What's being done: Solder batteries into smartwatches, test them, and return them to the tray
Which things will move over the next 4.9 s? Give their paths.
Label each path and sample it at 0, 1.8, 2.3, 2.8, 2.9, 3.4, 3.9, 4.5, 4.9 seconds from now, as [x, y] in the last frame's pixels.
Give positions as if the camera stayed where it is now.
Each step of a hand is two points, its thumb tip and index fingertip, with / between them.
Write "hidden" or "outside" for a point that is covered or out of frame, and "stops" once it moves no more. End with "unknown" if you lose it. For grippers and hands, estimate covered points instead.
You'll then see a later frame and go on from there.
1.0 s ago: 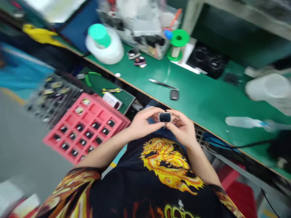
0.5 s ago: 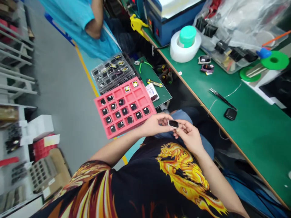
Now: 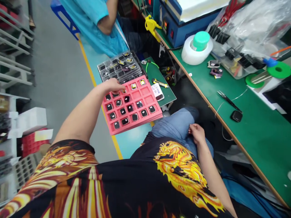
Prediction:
smartwatch body with yellow battery: [116, 94] [115, 94] [142, 103] [203, 124] [227, 132] outside outside [287, 150] outside
left hand: [125, 91]/[121, 91] [117, 97]/[116, 94] unknown
right hand: [188, 124]/[190, 127] [186, 127]/[188, 128] [186, 136]/[186, 134] [200, 144]/[198, 140] [220, 147]/[218, 141] [269, 155]/outside [270, 152]/outside [270, 151]/outside [268, 151]/outside

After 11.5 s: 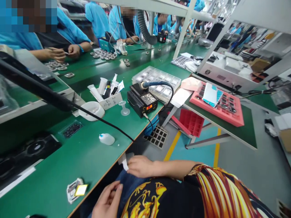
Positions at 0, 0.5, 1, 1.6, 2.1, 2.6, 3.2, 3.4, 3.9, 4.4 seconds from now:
white wiping cloth: [125, 162] [129, 196] [119, 192] [123, 188] [126, 180] [125, 182] [125, 155] [122, 151] [115, 166] [103, 177]
small squeeze bottle with blue tip: [107, 139] [107, 139] [107, 139] [107, 139] [107, 139] [107, 139] [107, 139] [105, 137] [115, 195] [117, 207]
left hand: [124, 187]/[120, 184] [120, 192]/[119, 185] [111, 188]/[114, 190] [118, 180]/[123, 180] unknown
right hand: [127, 173]/[131, 172] [118, 196]/[123, 194] [120, 191]/[125, 189] [118, 189]/[122, 185] [116, 173]/[119, 173] [116, 178]/[121, 180] [120, 145]/[122, 150] [117, 138]/[118, 142] [105, 160]/[114, 161] [95, 177]/[107, 180]

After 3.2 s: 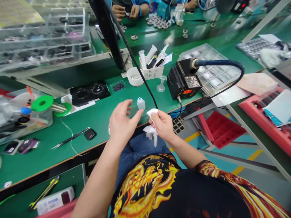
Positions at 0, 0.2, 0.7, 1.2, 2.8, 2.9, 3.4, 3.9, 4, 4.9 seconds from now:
white wiping cloth: [152, 124] [151, 120] [143, 128] [132, 131] [135, 134] [135, 130] [134, 130] [136, 129] [139, 126] [144, 136]
small squeeze bottle with blue tip: [141, 104] [140, 103] [138, 147] [137, 156] [136, 158] [137, 154] [135, 152] [136, 152] [136, 150] [138, 108]
left hand: [141, 112]/[134, 104] [144, 106]/[138, 99] [141, 146]/[142, 139] [136, 154]/[145, 155] [138, 150]/[146, 158] [139, 150]/[146, 157] [134, 146]/[145, 154] [135, 148]/[144, 153] [140, 149]/[143, 143] [105, 132]/[110, 119]
right hand: [151, 114]/[149, 119] [151, 107]/[149, 112] [139, 119]/[143, 124] [128, 127]/[133, 134] [130, 131]/[133, 137] [131, 130]/[136, 137] [130, 128]/[135, 134] [131, 127]/[137, 134] [136, 123]/[140, 130] [141, 128]/[142, 131]

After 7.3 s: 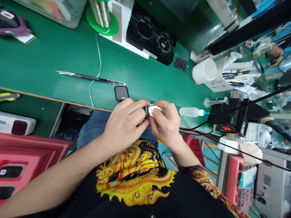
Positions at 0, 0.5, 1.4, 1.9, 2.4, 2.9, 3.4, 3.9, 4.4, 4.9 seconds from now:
white wiping cloth: [155, 110] [158, 109] [158, 107] [158, 108] [157, 109] [157, 110] [157, 106] [154, 110] [157, 109] [169, 131]
left hand: [147, 116]/[147, 123] [148, 117]/[147, 122] [153, 115]/[148, 116] [153, 116]/[145, 119] [155, 118]/[142, 123] [153, 118]/[142, 124] [151, 117]/[147, 121] [148, 117]/[139, 127] [147, 117]/[139, 127] [151, 118]/[138, 127]

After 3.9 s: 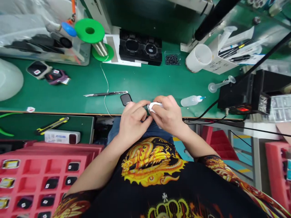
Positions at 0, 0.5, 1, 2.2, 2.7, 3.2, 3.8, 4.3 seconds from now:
white wiping cloth: [155, 107] [156, 106] [169, 121] hidden hidden hidden hidden hidden
right hand: [152, 110]/[153, 110] [153, 110]/[153, 110] [169, 124]/[167, 124] unknown

